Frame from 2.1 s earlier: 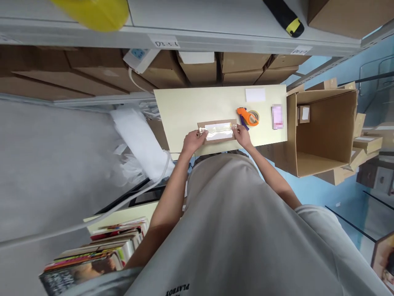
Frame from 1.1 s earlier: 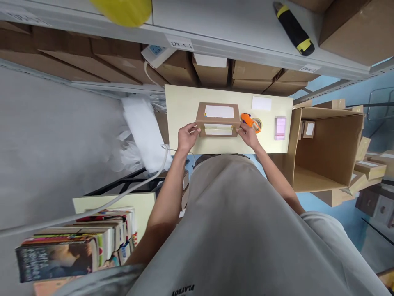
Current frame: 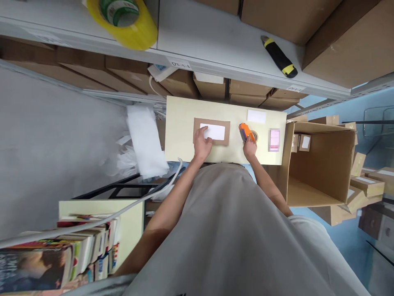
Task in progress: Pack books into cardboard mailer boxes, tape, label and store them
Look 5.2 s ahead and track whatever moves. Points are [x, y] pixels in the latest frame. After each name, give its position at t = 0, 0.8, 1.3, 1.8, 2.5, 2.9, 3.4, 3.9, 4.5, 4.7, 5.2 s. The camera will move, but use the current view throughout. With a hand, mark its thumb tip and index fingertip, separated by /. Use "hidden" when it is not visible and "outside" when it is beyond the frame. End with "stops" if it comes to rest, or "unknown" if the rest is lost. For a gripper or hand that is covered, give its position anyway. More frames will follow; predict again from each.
small cardboard mailer box: [212, 132] [206, 133] [206, 133] [211, 132] [227, 128] stops
orange and blue tape dispenser: [247, 133] [239, 69] [213, 25] [219, 37] stops
white adhesive label: [257, 117] [257, 117] [257, 117] [257, 117] [257, 117] [252, 119] [255, 117] [248, 112] [240, 113] [241, 113] [241, 110]
left hand: [208, 139]/[209, 127] [228, 101]/[232, 92] [216, 106]/[216, 94] [194, 136]/[195, 133] [242, 128]/[241, 119] [244, 122]/[244, 119] [245, 116]/[244, 118] [246, 103]/[243, 108] [234, 104]/[233, 108] [234, 105]/[234, 109] [234, 103]/[231, 109]
right hand: [243, 139]/[245, 137] [233, 94]/[234, 82] [216, 37]/[217, 16] [226, 141]/[226, 136] [255, 126]/[253, 127] [259, 120]/[258, 120] [260, 120]/[259, 120] [249, 118]/[247, 120] [245, 110]/[244, 116] stops

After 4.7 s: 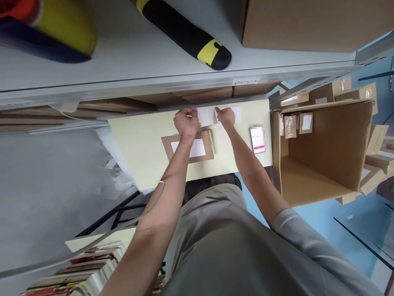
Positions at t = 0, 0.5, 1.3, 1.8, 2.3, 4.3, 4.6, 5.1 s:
white adhesive label: [207, 116] [195, 121] [174, 173] [138, 215] [118, 235] hidden outside [120, 199]
left hand: [193, 109]/[194, 113] [182, 114]/[181, 123] [152, 165]/[153, 166] [152, 233]/[154, 218] [117, 256]/[123, 235] unknown
right hand: [216, 107]/[217, 117] [216, 106]/[217, 117] [184, 189]/[199, 179] [140, 229]/[164, 206] [122, 248]/[147, 223] [70, 174]/[74, 176] [53, 170]/[60, 174] [111, 197]/[143, 185]

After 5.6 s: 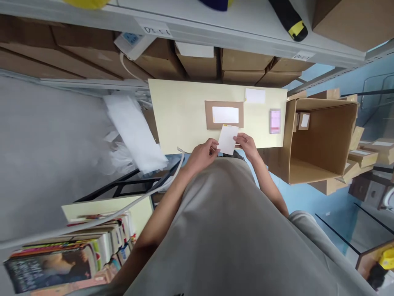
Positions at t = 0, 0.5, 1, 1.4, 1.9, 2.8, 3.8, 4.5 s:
white adhesive label: [228, 140] [230, 150] [240, 142] [240, 125] [231, 135] [225, 114] stops
left hand: [219, 150]/[218, 146] [230, 146]/[231, 144] [237, 147]/[236, 144] [222, 139]/[219, 133] [222, 130]/[218, 130] [211, 114]/[210, 113] stops
right hand: [232, 137]/[234, 137] [245, 130]/[245, 130] [242, 133]/[243, 134] [251, 129]/[250, 132] [241, 136]/[242, 139] [236, 113]/[238, 117] stops

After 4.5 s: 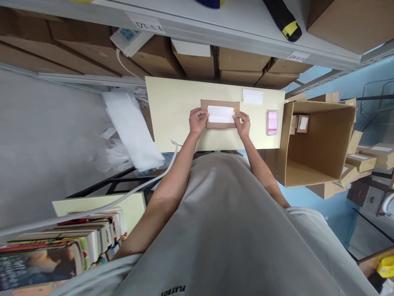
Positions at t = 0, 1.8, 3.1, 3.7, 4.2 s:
left hand: [208, 115]/[207, 114] [207, 104]/[200, 105] [229, 121]/[222, 108] [224, 128]/[217, 114] [213, 132]/[204, 118]
right hand: [233, 114]/[233, 118] [235, 103]/[235, 111] [226, 121]/[228, 108] [224, 128]/[229, 113] [232, 127]/[241, 121]

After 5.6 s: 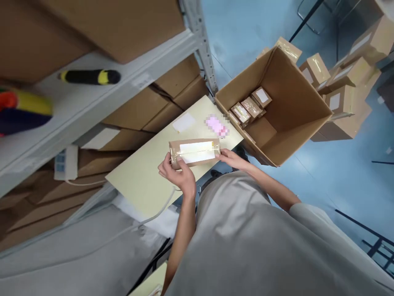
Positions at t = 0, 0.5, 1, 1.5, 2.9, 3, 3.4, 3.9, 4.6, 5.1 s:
small cardboard mailer box: [195, 152] [273, 127] [260, 133] [254, 130] hidden hidden hidden hidden hidden hidden
left hand: [178, 159]/[169, 153] [272, 130]/[269, 120] [259, 132]/[257, 127] [252, 133]/[250, 130] outside outside outside outside outside outside
right hand: [212, 154]/[211, 153] [289, 129]/[278, 133] [266, 140]/[263, 142] unknown

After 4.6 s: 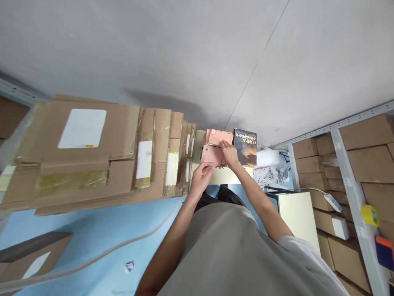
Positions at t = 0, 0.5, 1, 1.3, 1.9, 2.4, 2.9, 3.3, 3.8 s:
small peach picture book: [220, 137] [246, 172] [297, 221] [305, 237] [326, 248] [319, 238] [323, 243] [312, 253] [307, 263]
left hand: [216, 166]/[212, 167] [242, 171]/[239, 169] [311, 228]/[301, 221] [323, 245]/[310, 237] [336, 255]/[332, 250] [336, 239]/[323, 233] [336, 254]/[333, 249] [330, 262]/[317, 252] [326, 274]/[318, 266]
right hand: [224, 148]/[220, 142] [261, 178]/[253, 176] [321, 241]/[310, 231] [327, 258]/[318, 252] [343, 257]/[330, 251] [340, 249]/[328, 245] [343, 255]/[329, 249] [339, 273]/[325, 262] [320, 281]/[311, 276]

